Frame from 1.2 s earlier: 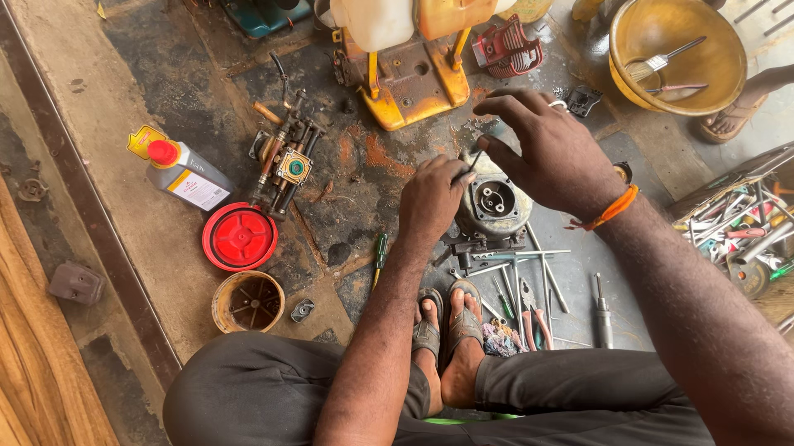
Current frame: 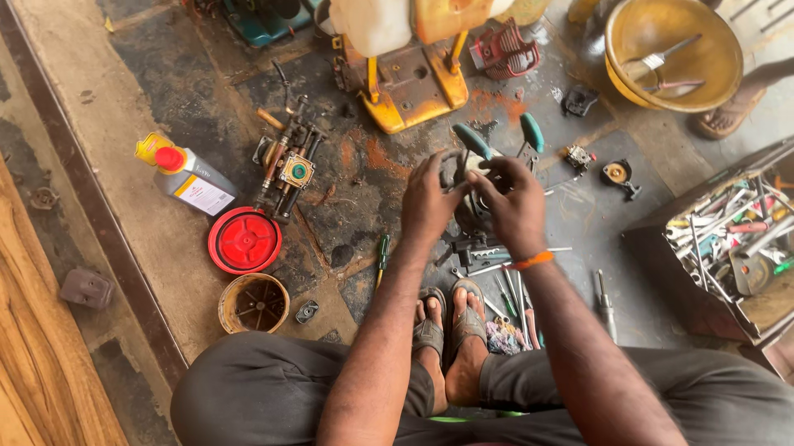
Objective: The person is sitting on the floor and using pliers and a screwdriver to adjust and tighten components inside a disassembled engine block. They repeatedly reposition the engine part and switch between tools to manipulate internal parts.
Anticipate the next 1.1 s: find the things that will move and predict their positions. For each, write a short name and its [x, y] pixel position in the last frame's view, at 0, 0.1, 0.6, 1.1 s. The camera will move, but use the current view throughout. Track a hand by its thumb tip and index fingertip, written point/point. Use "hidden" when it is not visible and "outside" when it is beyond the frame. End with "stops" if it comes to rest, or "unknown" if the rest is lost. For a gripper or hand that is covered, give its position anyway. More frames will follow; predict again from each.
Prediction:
left hand: [470, 182]/[454, 161] [464, 187]/[459, 166] [467, 195]/[455, 175] [455, 197]/[450, 186]
right hand: [472, 178]/[487, 169] [463, 174]/[481, 162] [465, 174]/[471, 171] [464, 174]/[465, 165]

